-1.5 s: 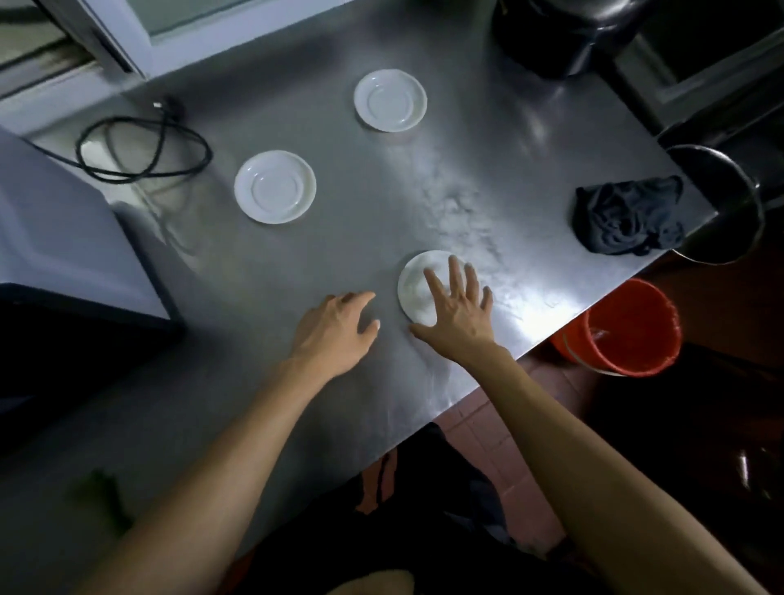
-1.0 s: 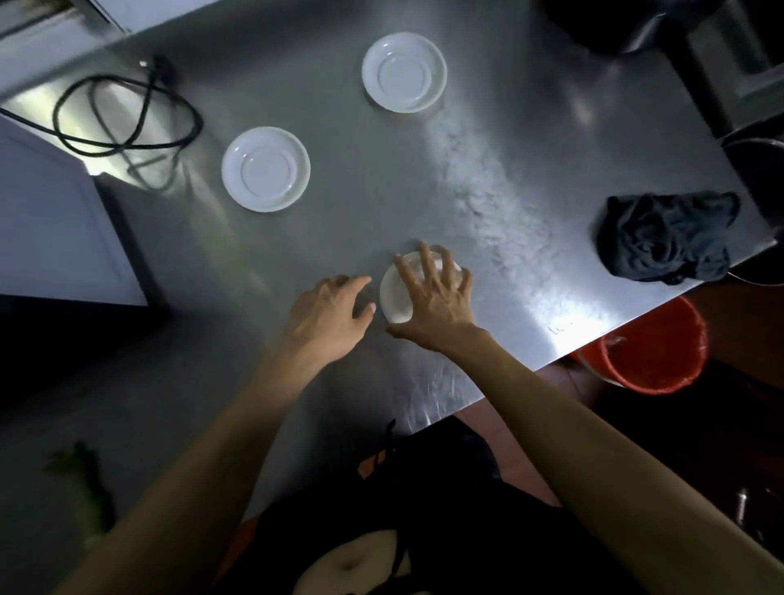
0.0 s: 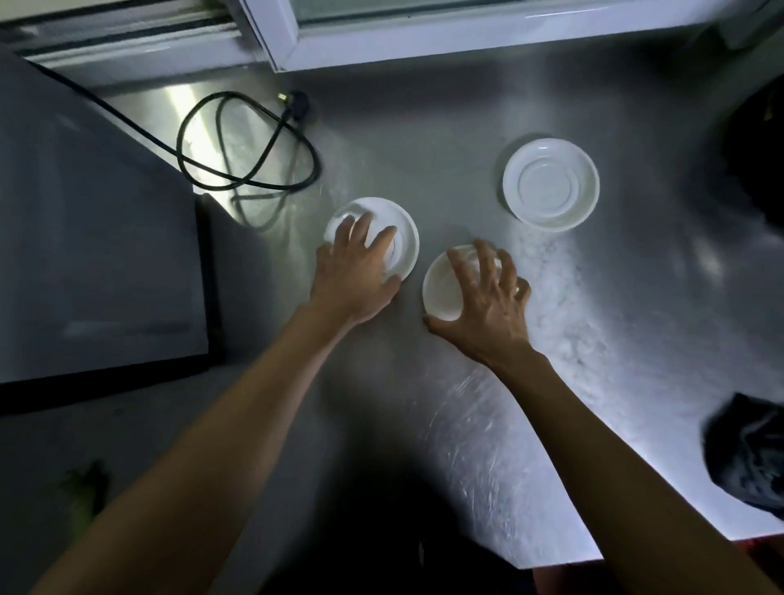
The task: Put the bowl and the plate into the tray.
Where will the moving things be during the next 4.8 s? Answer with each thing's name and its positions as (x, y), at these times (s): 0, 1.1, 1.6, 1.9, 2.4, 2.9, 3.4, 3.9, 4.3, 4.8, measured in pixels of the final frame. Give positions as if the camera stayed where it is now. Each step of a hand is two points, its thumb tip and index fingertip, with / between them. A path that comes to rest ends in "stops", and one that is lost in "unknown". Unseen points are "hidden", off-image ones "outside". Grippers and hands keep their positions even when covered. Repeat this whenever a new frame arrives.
small white plate: (466, 287) (470, 326) (388, 414) (281, 501) outside outside outside outside outside outside
small white plate: (372, 242) (353, 318) (278, 430) (168, 516) outside outside outside outside outside outside
left hand: (393, 277)/(386, 230) (396, 356)/(373, 274) (328, 472)/(292, 383) (222, 555)/(167, 475) outside outside outside outside outside outside
right hand: (426, 321)/(456, 253) (424, 363)/(457, 283) (349, 454)/(366, 367) (252, 538)/(254, 449) outside outside outside outside outside outside

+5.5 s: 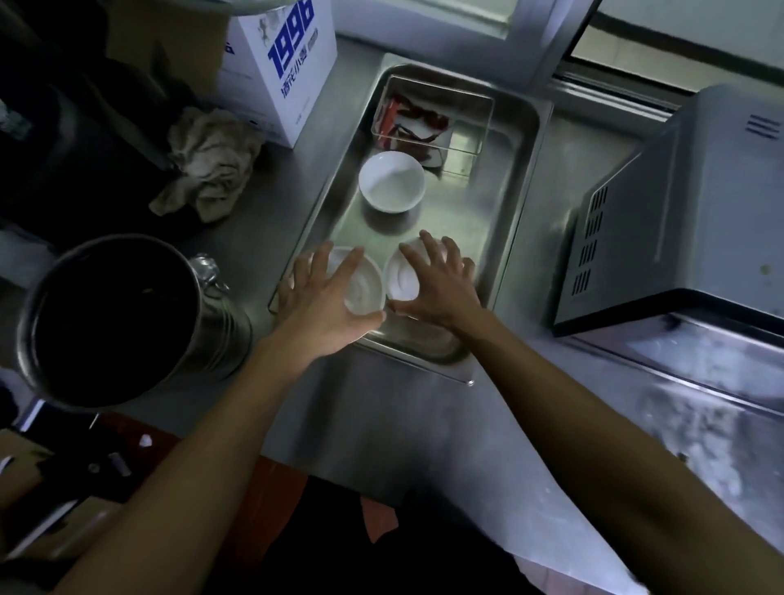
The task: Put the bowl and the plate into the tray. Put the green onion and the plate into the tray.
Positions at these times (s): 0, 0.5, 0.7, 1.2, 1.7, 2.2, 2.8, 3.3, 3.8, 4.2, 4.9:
small white plate: (342, 288) (339, 272) (342, 271) (419, 275) (428, 280) (424, 281) (424, 281) (424, 281) hidden hidden hidden
left hand: (385, 315)/(358, 246) (378, 293)/(357, 229) (381, 293)/(362, 229) (447, 306)/(444, 239) (454, 314)/(458, 252) (447, 303)/(452, 258) (519, 372)/(532, 338) outside/(736, 576) outside outside outside
right hand: (389, 308)/(406, 245) (388, 305)/(406, 247) (388, 298)/(410, 246) (480, 297)/(492, 274) (494, 315)/(508, 290) (487, 329)/(504, 304) (553, 421)/(583, 394) outside outside outside outside

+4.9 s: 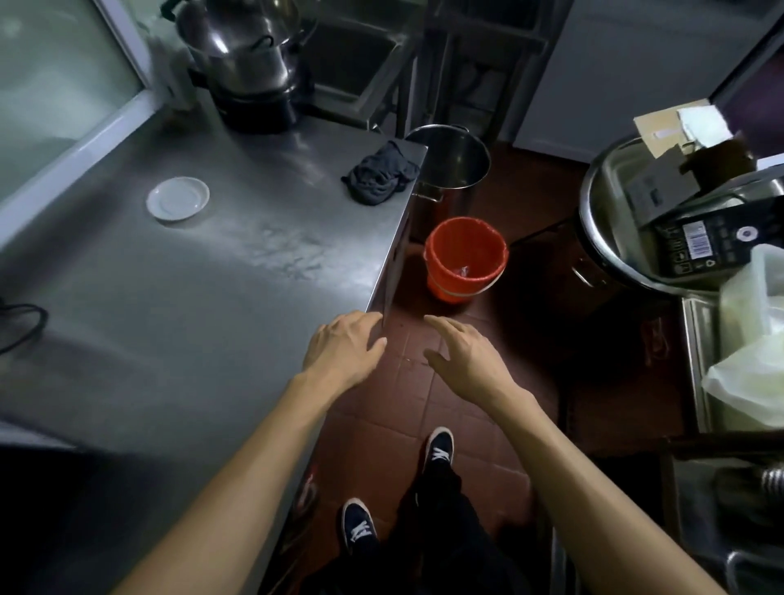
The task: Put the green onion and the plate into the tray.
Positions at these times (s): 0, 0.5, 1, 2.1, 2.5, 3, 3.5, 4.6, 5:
small white plate: (178, 199) (178, 199) (178, 199) (178, 199) (178, 199) (190, 209) (187, 263) (162, 570) (138, 564)
left hand: (383, 337)/(378, 314) (378, 259)/(366, 245) (304, 243)/(287, 235) (195, 228)/(183, 229) (190, 221)/(178, 225) (194, 236)/(180, 240) (188, 296)/(167, 306) outside outside
right hand: (429, 356)/(428, 316) (429, 260)/(413, 236) (343, 230)/(329, 210) (207, 211)/(184, 193) (180, 219)/(152, 194) (191, 233)/(158, 210) (199, 290)/(152, 270) outside outside

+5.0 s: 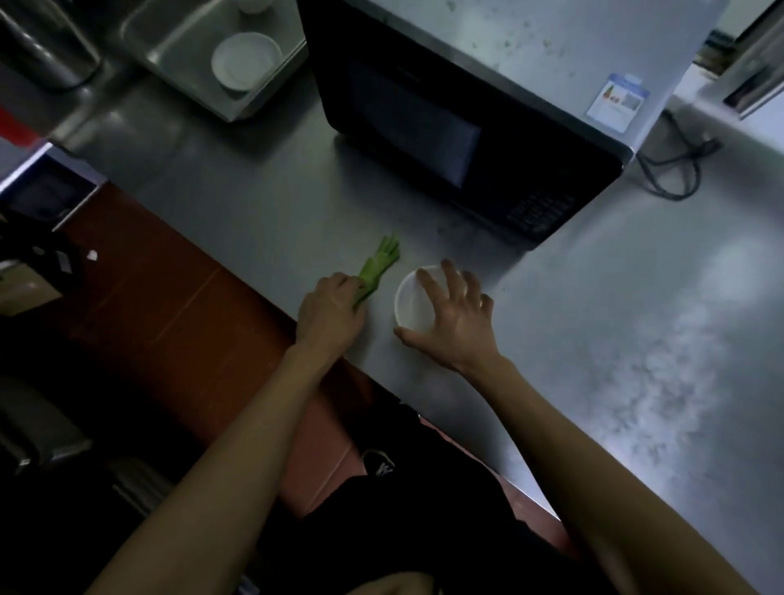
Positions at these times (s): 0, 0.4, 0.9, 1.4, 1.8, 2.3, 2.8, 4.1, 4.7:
small white plate: (435, 305) (423, 290) (340, 249) (189, 176) (187, 108) (206, 42) (232, 47) (245, 57) (245, 57)
green onion stalk: (361, 282) (362, 277) (260, 245) (69, 180) (64, 105) (93, 11) outside (215, 0) outside
left hand: (358, 305)/(357, 294) (349, 300)/(355, 278) (254, 258)/(255, 233) (74, 202)/(71, 168) (72, 126)/(77, 96) (105, 41)/(109, 12) (140, 7)/outside (232, 50)/(249, 39) (231, 47)/(247, 40)
right hand: (398, 334)/(424, 273) (389, 312)/(416, 255) (298, 276)/(331, 219) (145, 206)/(174, 140) (146, 133)/(177, 74) (169, 63)/(197, 8) (195, 56)/(231, 18) (241, 60)/(264, 33) (237, 71)/(265, 52)

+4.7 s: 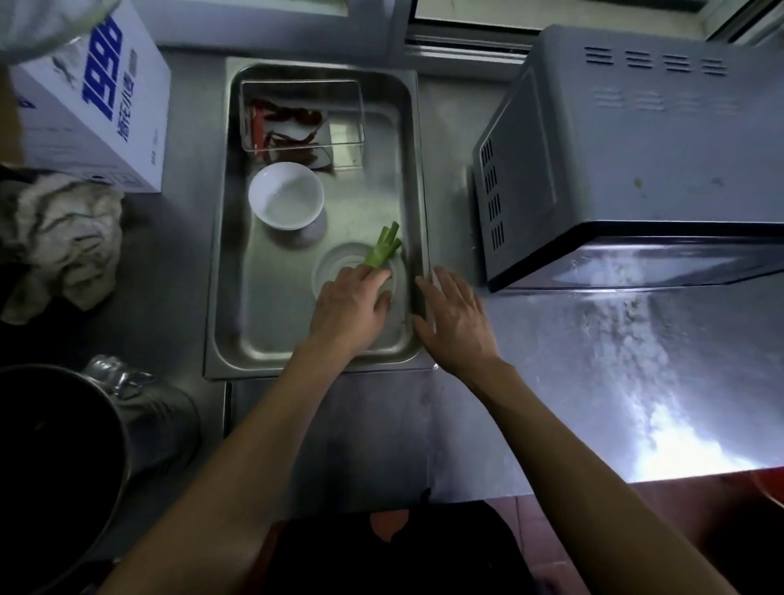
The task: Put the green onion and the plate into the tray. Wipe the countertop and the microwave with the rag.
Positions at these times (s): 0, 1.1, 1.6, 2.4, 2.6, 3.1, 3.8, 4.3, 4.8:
left hand: (387, 296)/(386, 275) (707, 471)/(702, 439) outside outside outside outside outside outside outside
right hand: (414, 317)/(423, 278) (741, 501)/(745, 466) outside outside outside outside outside outside outside

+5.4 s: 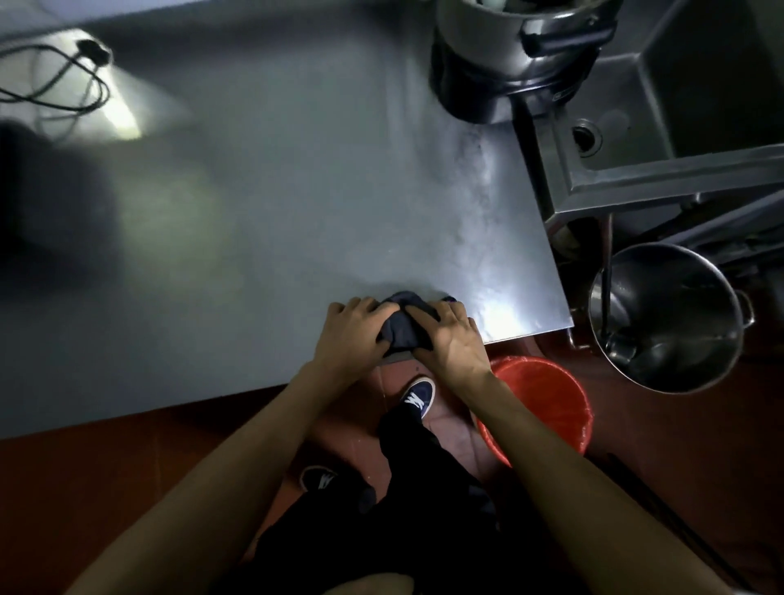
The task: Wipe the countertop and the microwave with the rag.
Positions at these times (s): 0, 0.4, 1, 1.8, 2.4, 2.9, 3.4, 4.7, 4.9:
dark gray rag: (405, 321) (255, 360) outside outside outside outside outside outside outside
left hand: (379, 341)/(389, 315) (224, 394)/(224, 352) outside outside outside outside outside outside outside
right hand: (415, 350)/(411, 304) (274, 398)/(254, 346) outside outside outside outside outside outside outside

